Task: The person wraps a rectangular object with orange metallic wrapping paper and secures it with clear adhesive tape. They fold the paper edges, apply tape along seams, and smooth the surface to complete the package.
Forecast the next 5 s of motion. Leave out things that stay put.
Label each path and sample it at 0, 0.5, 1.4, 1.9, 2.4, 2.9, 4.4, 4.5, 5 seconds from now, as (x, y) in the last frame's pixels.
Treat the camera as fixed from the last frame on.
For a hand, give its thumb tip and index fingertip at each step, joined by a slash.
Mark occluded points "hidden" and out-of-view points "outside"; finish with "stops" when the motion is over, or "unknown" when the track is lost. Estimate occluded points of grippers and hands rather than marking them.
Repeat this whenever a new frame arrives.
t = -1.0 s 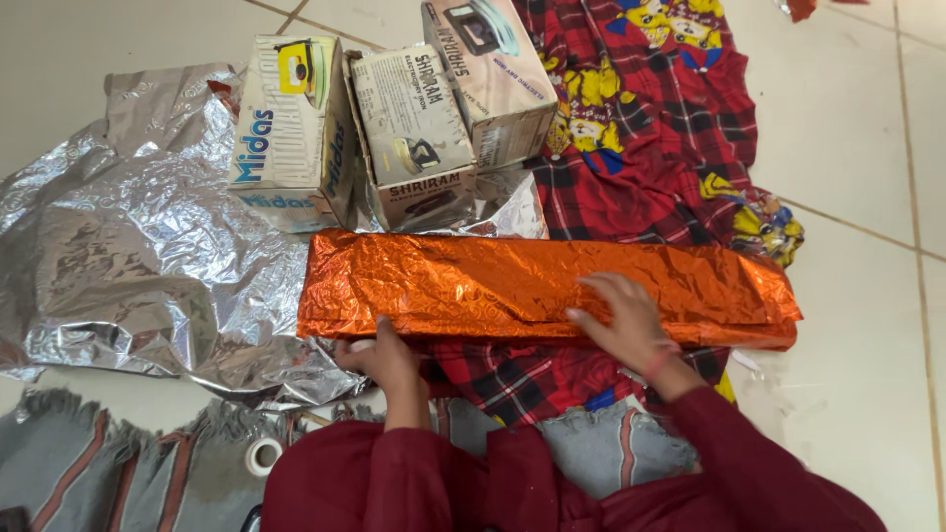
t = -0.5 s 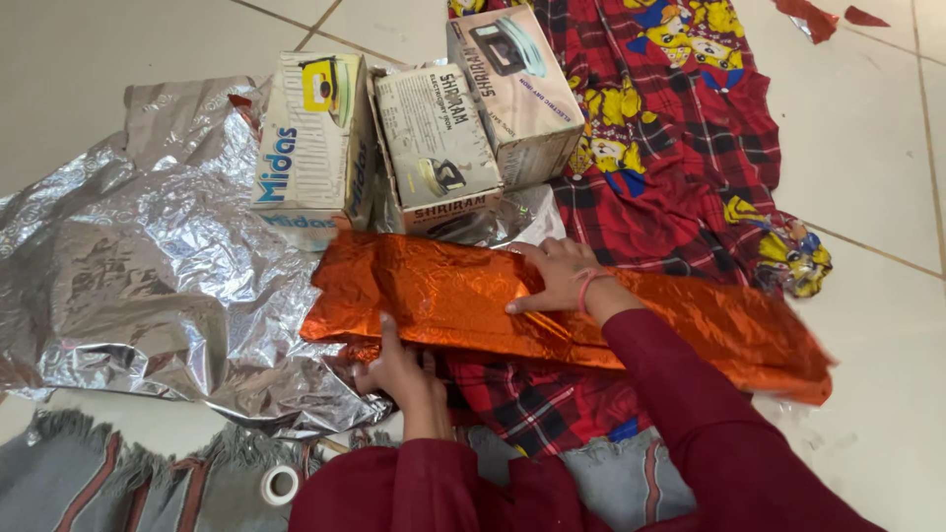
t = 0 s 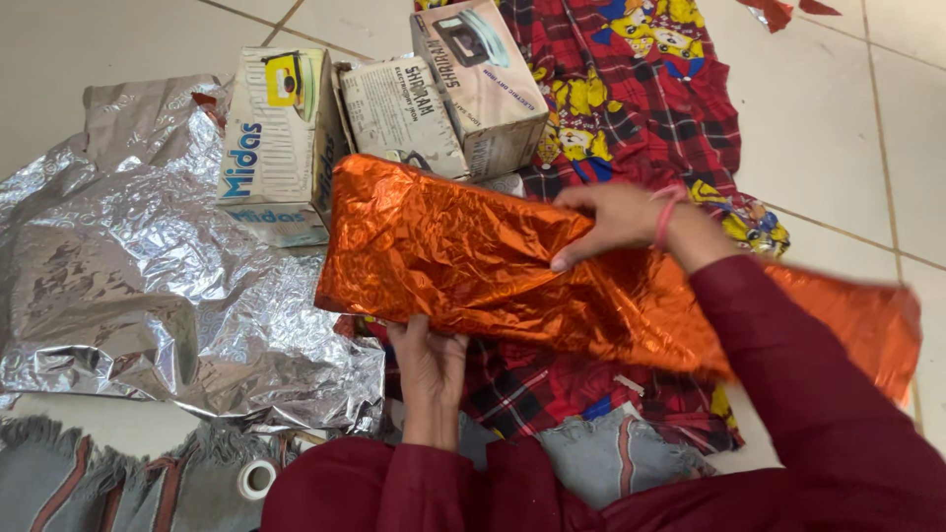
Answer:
long orange foil-wrapped package: (606, 281) (557, 266) (674, 295) (675, 275) (679, 285) (672, 270) (728, 265) (726, 264) (734, 255)
small roll of clear tape: hidden hidden (507, 293) (517, 301) (523, 304) (549, 308) (669, 317) (679, 316) (677, 307)
left hand: (429, 309)/(398, 287) (382, 299)/(400, 266) (520, 342)/(494, 274) (554, 359)/(514, 283) (549, 360)/(526, 289) (591, 382)/(569, 307) (690, 392)/(703, 363) (691, 394)/(716, 357) (680, 369)/(704, 341)
right hand: (555, 273)/(550, 216) (635, 237)/(611, 218) (811, 443)/(774, 297) (722, 415)/(729, 333) (783, 429)/(736, 342) (684, 419)/(700, 364) (769, 386)/(785, 374) (769, 388)/(779, 373) (733, 433)/(748, 358)

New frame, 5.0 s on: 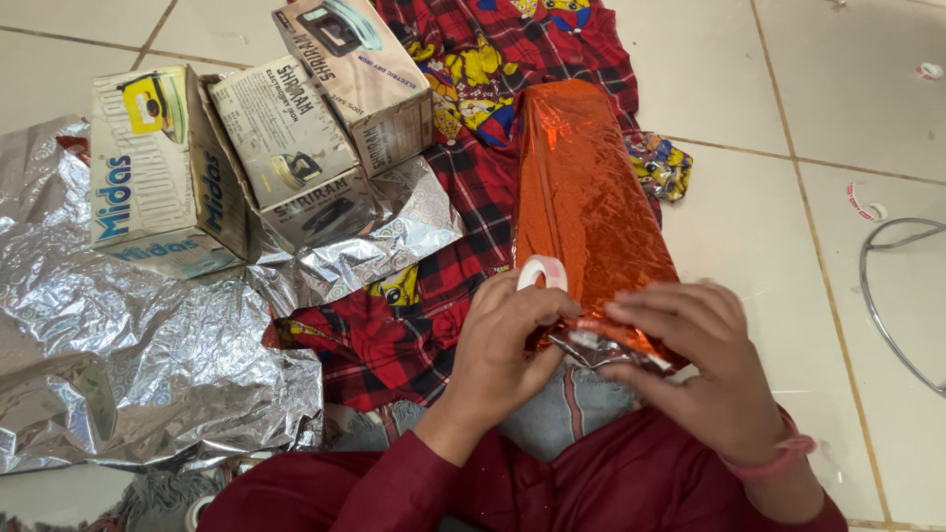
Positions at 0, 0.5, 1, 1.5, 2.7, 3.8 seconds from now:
long orange foil-wrapped package: (588, 219) (593, 258) (628, 241) (658, 202) (540, 278) (390, 148)
small roll of clear tape: (542, 281) (478, 258) (502, 200) (485, 214) hidden hidden
left hand: (561, 340)/(566, 310) (549, 378)/(508, 300) (552, 325)/(535, 233) (582, 316)/(513, 249) (301, 309)/(256, 309) (158, 160)/(125, 199)
right hand: (623, 391)/(620, 316) (665, 369)/(648, 350) (641, 369)/(656, 379) (722, 282)/(791, 223) (810, 258)/(776, 254) (649, 251)/(630, 248)

